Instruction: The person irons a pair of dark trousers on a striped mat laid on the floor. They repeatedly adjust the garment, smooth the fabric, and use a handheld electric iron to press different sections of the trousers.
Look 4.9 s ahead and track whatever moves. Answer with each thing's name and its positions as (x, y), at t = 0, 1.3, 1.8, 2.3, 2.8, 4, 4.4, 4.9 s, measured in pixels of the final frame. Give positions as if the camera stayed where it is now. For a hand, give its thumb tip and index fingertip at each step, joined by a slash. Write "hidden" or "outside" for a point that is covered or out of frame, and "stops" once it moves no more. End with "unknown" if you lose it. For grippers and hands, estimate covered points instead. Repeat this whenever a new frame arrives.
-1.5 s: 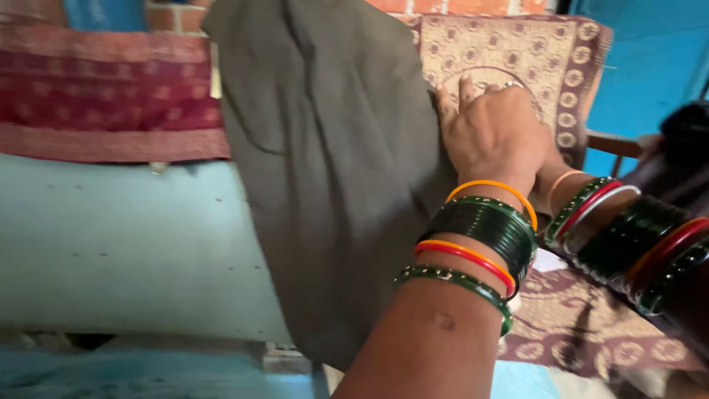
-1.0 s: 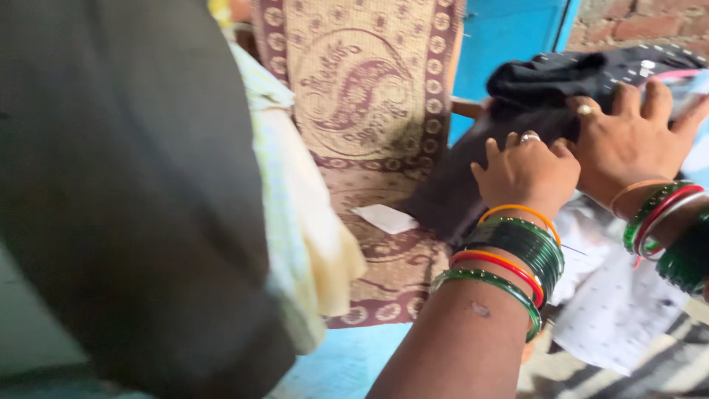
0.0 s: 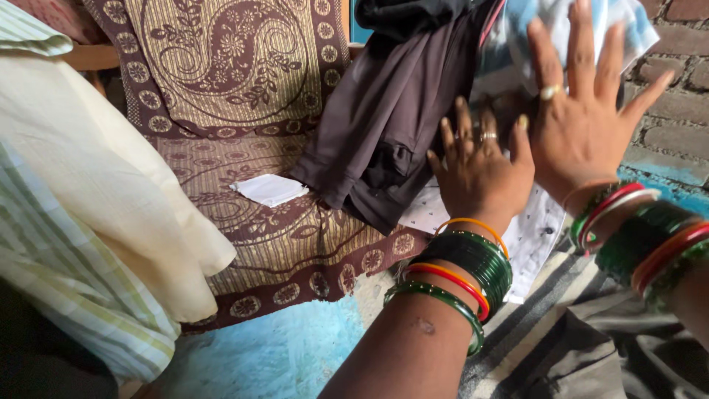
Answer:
dark grey trousers: (615, 355) (615, 355) (615, 355) (615, 355) (615, 355) (615, 355) outside outside
left hand: (518, 122)/(480, 96) (584, 214)/(559, 166) (597, 222)/(570, 175) (708, 256)/(676, 219) outside (626, 354)/(607, 317) (643, 345)/(616, 328) (670, 376)/(652, 385)
right hand: (520, 112)/(533, 25) (583, 212)/(591, 147) (583, 215)/(602, 155) (695, 239)/(708, 187) outside outside outside outside

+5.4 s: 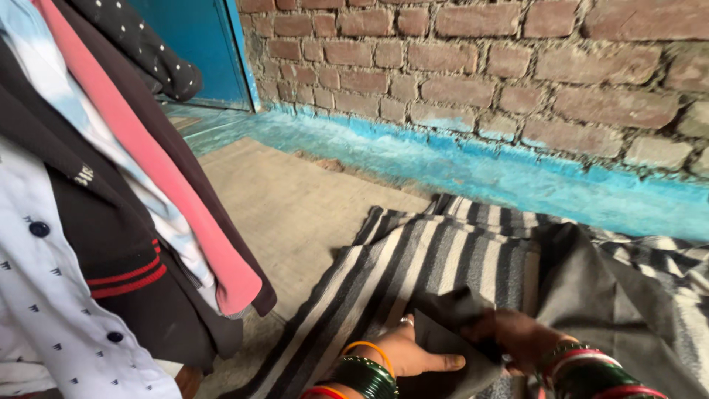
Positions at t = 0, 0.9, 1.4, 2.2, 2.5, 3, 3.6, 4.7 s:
dark grey trousers: (543, 327) (480, 246) (471, 239) (630, 316) (582, 285) (508, 294) (504, 321) (510, 346)
left hand: (450, 360)/(419, 322) (446, 71)/(426, 28) (435, 78)/(389, 24) outside (694, 29)/outside (416, 286)/(402, 271) (410, 314)/(398, 299) outside/(437, 350)
right hand: (468, 327)/(466, 334) (532, 65)/(500, 95) (549, 96)/(566, 107) outside (640, 113)/outside (501, 310)/(492, 301) (482, 316)/(503, 274) (452, 388)/(480, 329)

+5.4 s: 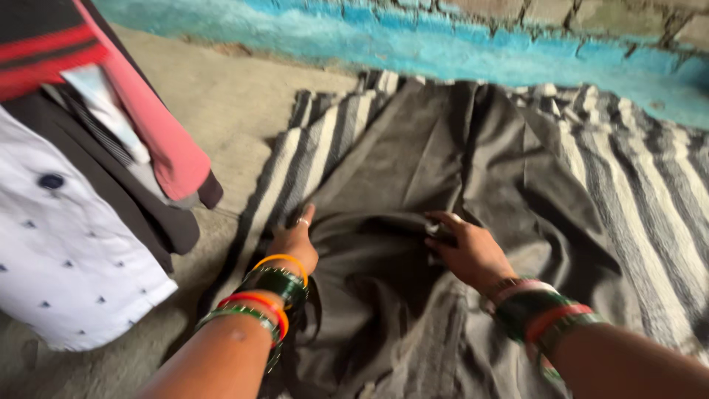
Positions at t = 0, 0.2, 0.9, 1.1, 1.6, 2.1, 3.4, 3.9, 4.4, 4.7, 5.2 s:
dark grey trousers: (438, 244) (439, 237) (472, 204) (466, 169) (448, 188) (444, 182) (452, 174) (444, 177) (447, 181) (451, 197) (441, 225)
left hand: (306, 253)/(313, 208) (306, 252)/(329, 222) (475, 180)/(472, 178) (493, 189)/(479, 172) (467, 198)/(474, 171) (465, 208)/(464, 202) (543, 226)/(547, 212) (546, 228)/(551, 214) (557, 239)/(534, 224) (542, 209)/(515, 189) (531, 205)/(527, 195)
right hand: (426, 242)/(427, 209) (452, 231)/(458, 212) (520, 157)/(513, 149) (530, 154)/(533, 138) (534, 182)/(533, 165) (557, 221)/(550, 226) (556, 175)/(562, 154) (497, 169)/(506, 146) (512, 166)/(519, 143) (515, 173)/(518, 152) (563, 223)/(558, 191)

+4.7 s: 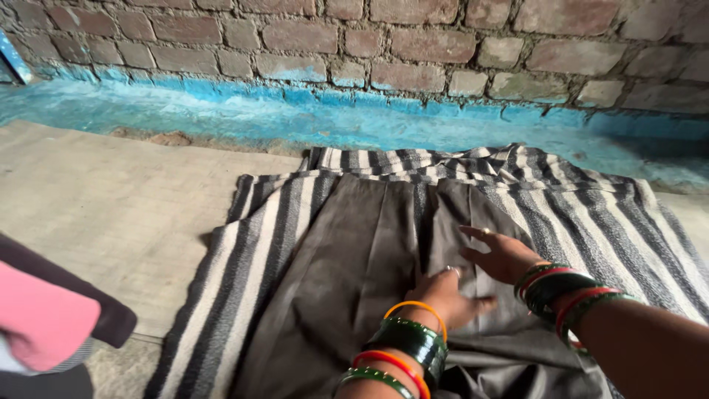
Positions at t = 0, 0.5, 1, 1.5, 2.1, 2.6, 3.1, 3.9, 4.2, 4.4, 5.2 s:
dark grey trousers: (399, 294) (386, 344) (404, 359) (438, 381) (438, 381) (420, 398) (392, 375) (417, 384) (397, 363) (381, 351) (432, 282)
left hand: (495, 306)/(465, 277) (482, 307)/(476, 289) (616, 341)/(597, 333) outside outside outside/(525, 392) outside outside/(457, 395) (471, 373)/(454, 374) (443, 356)/(443, 359) (469, 345)/(454, 324)
right hand: (462, 255)/(462, 229) (519, 323)/(507, 283) (598, 382)/(603, 333) outside outside outside outside outside/(591, 393) (543, 384)/(536, 348) (520, 378)/(504, 345) (522, 316)/(517, 282)

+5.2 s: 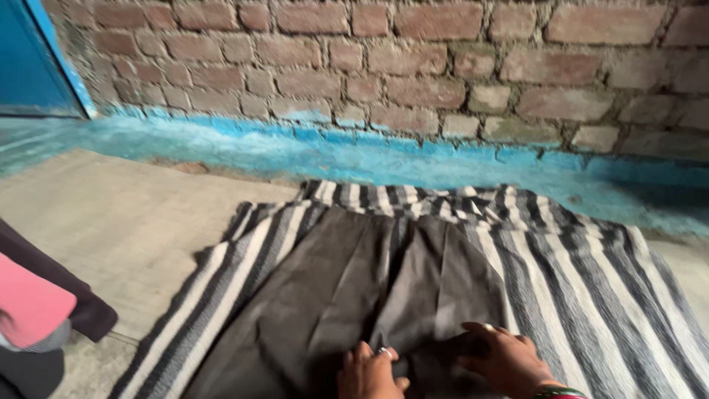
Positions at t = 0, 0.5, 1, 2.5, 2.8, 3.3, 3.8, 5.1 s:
dark grey trousers: (371, 316) (365, 358) (354, 372) outside outside outside outside outside
left hand: (405, 381)/(394, 359) outside/(394, 398) outside/(409, 364) outside outside outside outside outside
right hand: (466, 357)/(466, 324) outside (461, 397)/(462, 374) outside/(495, 397) outside/(506, 394) outside/(512, 394) (521, 396)/(535, 367) outside

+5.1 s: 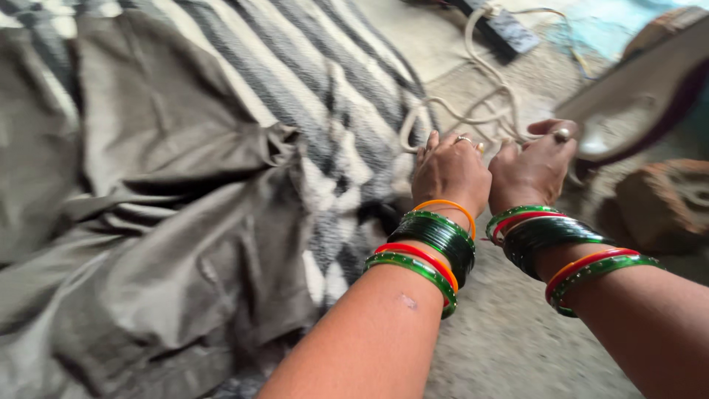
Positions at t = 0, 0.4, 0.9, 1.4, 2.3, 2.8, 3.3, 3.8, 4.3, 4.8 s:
dark grey trousers: (150, 216) (150, 216) (150, 216) (150, 216) (150, 216) (62, 286) (91, 266) (67, 261) (74, 244) (74, 244)
white and purple electric iron: (637, 94) (637, 94) (640, 90) (552, 70) (271, 17) (230, 73) (185, 143) (200, 200) (174, 144) (218, 153)
left hand: (477, 149)/(471, 151) (583, 158)/(574, 161) (612, 158)/(602, 165) (560, 99)/(546, 112) (88, 71)/(108, 81) (128, 205)/(121, 200) (136, 270)/(146, 253) (138, 279)/(152, 273) (164, 262)/(136, 244) (133, 258)/(131, 261)
right hand: (506, 144)/(538, 134) (609, 163)/(687, 153) (603, 152)/(647, 138) (556, 75)/(581, 83) outside (164, 18)/(209, 44) (125, 116)/(153, 113) (153, 171)/(158, 144) (124, 107)/(132, 98) (168, 116)/(173, 98)

